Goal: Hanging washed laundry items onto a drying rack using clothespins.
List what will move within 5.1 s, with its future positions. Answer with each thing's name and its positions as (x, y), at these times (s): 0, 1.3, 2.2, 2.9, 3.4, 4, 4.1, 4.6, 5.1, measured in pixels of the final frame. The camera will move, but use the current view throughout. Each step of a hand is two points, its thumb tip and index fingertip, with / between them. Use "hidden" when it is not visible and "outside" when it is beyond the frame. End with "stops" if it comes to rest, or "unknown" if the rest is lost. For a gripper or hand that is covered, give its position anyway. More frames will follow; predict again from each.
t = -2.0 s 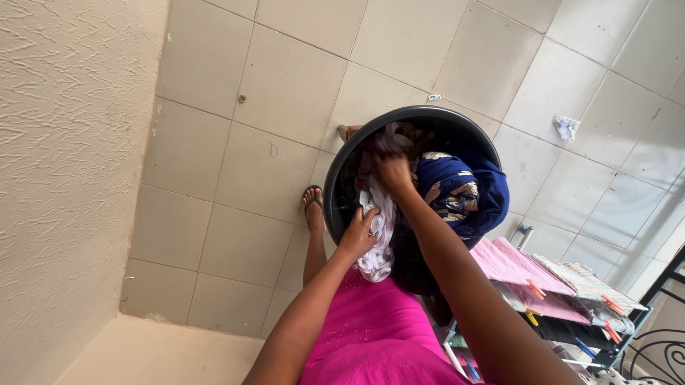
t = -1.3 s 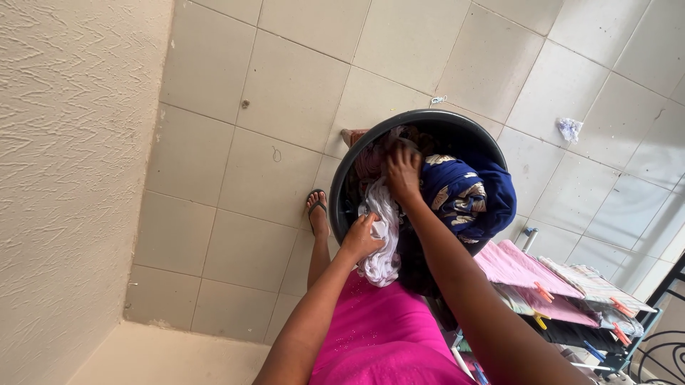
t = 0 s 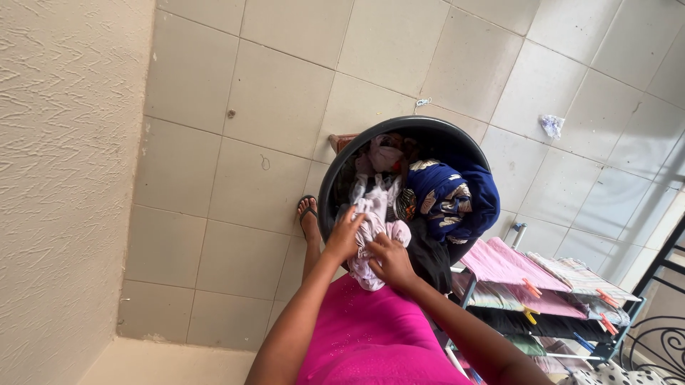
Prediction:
black underwear: hidden hidden hidden hidden (401, 188) (383, 195) (356, 198) (348, 176) (387, 218)
white garment: (367, 257) (365, 240) (358, 225) (354, 228) (352, 225) (353, 228) (353, 235) (354, 232) (362, 244)
pale pink garment: (383, 222) (348, 202) hidden hidden hidden hidden hidden hidden hidden
red, pink and grey garment: hidden (386, 220) (386, 220) (392, 203) (401, 211) (404, 181) (382, 172) stops
left hand: (351, 239)/(366, 215) (351, 206)/(342, 202) (352, 216)/(328, 192) (349, 218)/(327, 195) (350, 219)/(326, 195) (348, 217)/(325, 193) (347, 216)/(324, 193) (346, 220)/(326, 196) (340, 219)/(356, 226)
right hand: (371, 262)/(369, 252) (395, 221)/(385, 213) (383, 183)/(381, 170) (393, 215)/(393, 209) (434, 196)/(428, 187) (401, 241)/(394, 227) (378, 254)/(380, 234) (351, 199)/(353, 194) (411, 252)/(402, 248)

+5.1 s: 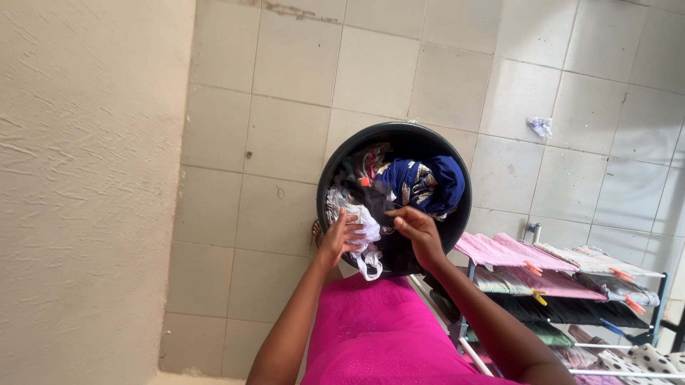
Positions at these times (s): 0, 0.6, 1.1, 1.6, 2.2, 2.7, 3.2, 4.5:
black underwear: (378, 201) (385, 206) (398, 202) (388, 214) (447, 338) (409, 247) (411, 196) (415, 194)
white garment: (361, 227) (378, 282) stops
left hand: (342, 210)/(358, 219) (353, 200)/(366, 211) (373, 198)/(388, 206) (377, 185)/(397, 200) (429, 383)/(521, 374) (424, 257)/(420, 252) (434, 214)/(420, 195) (433, 194)/(424, 170)
right hand: (397, 220)/(390, 220) (441, 217)/(430, 207) (429, 190)/(437, 179) (388, 255)/(408, 253) outside/(473, 376) (436, 223)/(410, 222) (443, 164)/(431, 168) (437, 184)/(436, 181)

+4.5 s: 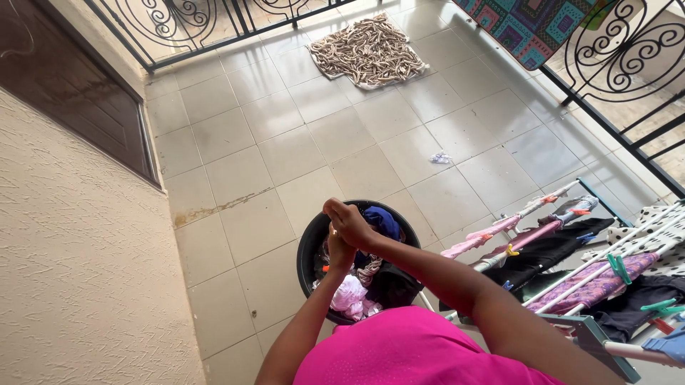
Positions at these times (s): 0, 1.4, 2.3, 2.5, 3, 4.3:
black underwear: (344, 236) (354, 236) (338, 235) (339, 234) (340, 226) (371, 244)
left hand: (358, 230)/(343, 221) (360, 241)/(366, 238) (351, 228)/(335, 217) (353, 231)/(337, 221) (355, 221)/(342, 221) (355, 251)/(363, 242)
right hand: (326, 212)/(325, 211) (329, 192)/(317, 213) (316, 213)/(324, 215) (320, 211)/(326, 215) (328, 196)/(329, 206) (372, 224)/(370, 235)

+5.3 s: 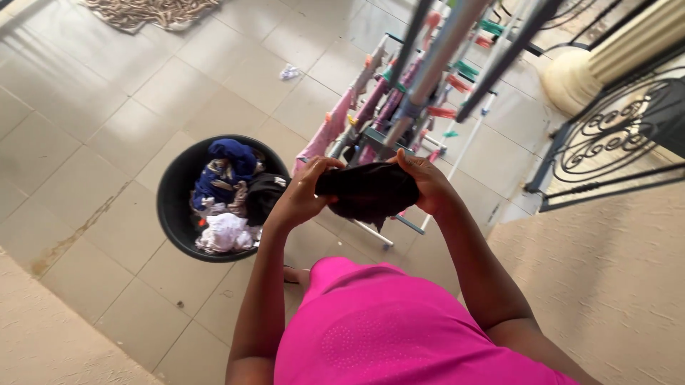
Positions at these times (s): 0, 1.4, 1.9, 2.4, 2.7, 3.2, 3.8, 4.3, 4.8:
black underwear: (367, 189) (453, 220) (451, 219) (456, 220) (475, 218) (534, 222) (548, 176) (570, 110) (542, 95)
left hand: (335, 201)/(341, 166) (411, 203)/(406, 200) (408, 195)/(419, 179) (396, 177)/(409, 171) (420, 181)/(434, 175) (487, 189)/(483, 189) (492, 135)/(501, 134) (505, 75)/(515, 74) (493, 84)/(515, 85)
right hand: (402, 151)/(383, 167) (511, 220)/(511, 210) (512, 240)/(520, 224) (558, 238)/(558, 235) (582, 244)/(591, 239) (613, 229)/(615, 232) (622, 190)/(621, 185) (655, 103)/(659, 98) (577, 89)/(558, 88)

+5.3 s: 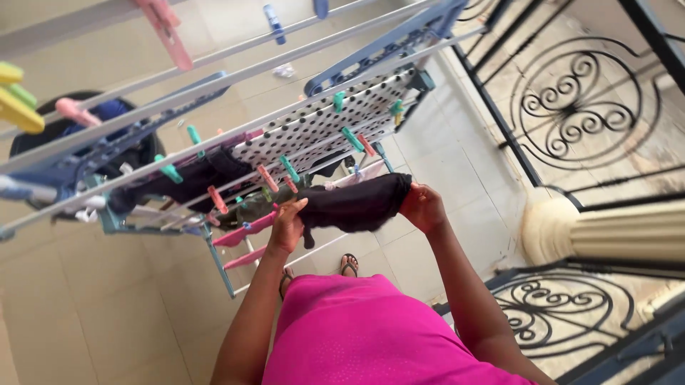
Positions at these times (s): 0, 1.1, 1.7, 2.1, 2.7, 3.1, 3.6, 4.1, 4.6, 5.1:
black underwear: (353, 205) (195, 275) (259, 258) (268, 262) (306, 262) (298, 280) (312, 275) (328, 269) (314, 278) (311, 272)
small green clothespin: (336, 199) (336, 199) (334, 207) (332, 213) (339, 248) (342, 262) (354, 266) (378, 260) (369, 254) (366, 253)
left hand: (304, 201)/(314, 196) (170, 269)/(175, 266) (214, 261)/(216, 255) (242, 252)/(244, 245) (271, 259)/(270, 247) (280, 292)/(254, 273) (275, 285)/(277, 272) (289, 273)/(289, 266) (267, 293)/(262, 296) (264, 290)/(263, 280)
right hand: (416, 183)/(397, 180) (347, 204)/(344, 205) (340, 225)/(328, 207) (335, 211)/(333, 206) (331, 231)/(312, 238) (328, 262)/(309, 242) (335, 258)/(328, 253) (355, 239)/(347, 232) (353, 230)/(352, 231) (350, 227)/(349, 224)

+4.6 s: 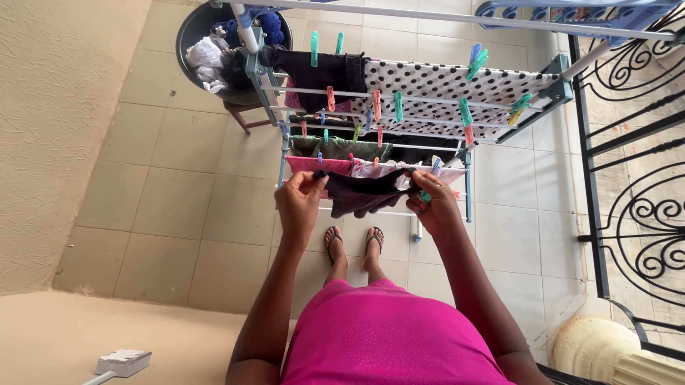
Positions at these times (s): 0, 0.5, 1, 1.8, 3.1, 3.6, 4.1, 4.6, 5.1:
black underwear: (365, 192) (364, 187) (367, 188) (367, 183) (378, 183) (356, 182) (349, 184) (372, 173) (392, 181)
small green clothespin: (424, 196) (423, 191) (433, 192) (436, 179) (438, 167) (419, 164) (426, 175) (431, 184) (439, 198)
left hand: (325, 176)/(318, 179) (320, 177)/(323, 171) (328, 178)/(315, 172) (328, 171)/(321, 166) (341, 180)/(333, 177) (311, 172)/(323, 158) (294, 166)/(303, 161) (320, 156)/(322, 154) (349, 167)/(349, 167)
right hand: (419, 174)/(416, 177) (418, 168)/(418, 167) (420, 176)/(420, 173) (414, 173)/(417, 169) (414, 160)/(429, 159) (420, 143)/(414, 148) (409, 174)/(403, 179) (437, 160)/(431, 164) (445, 174)/(439, 175)

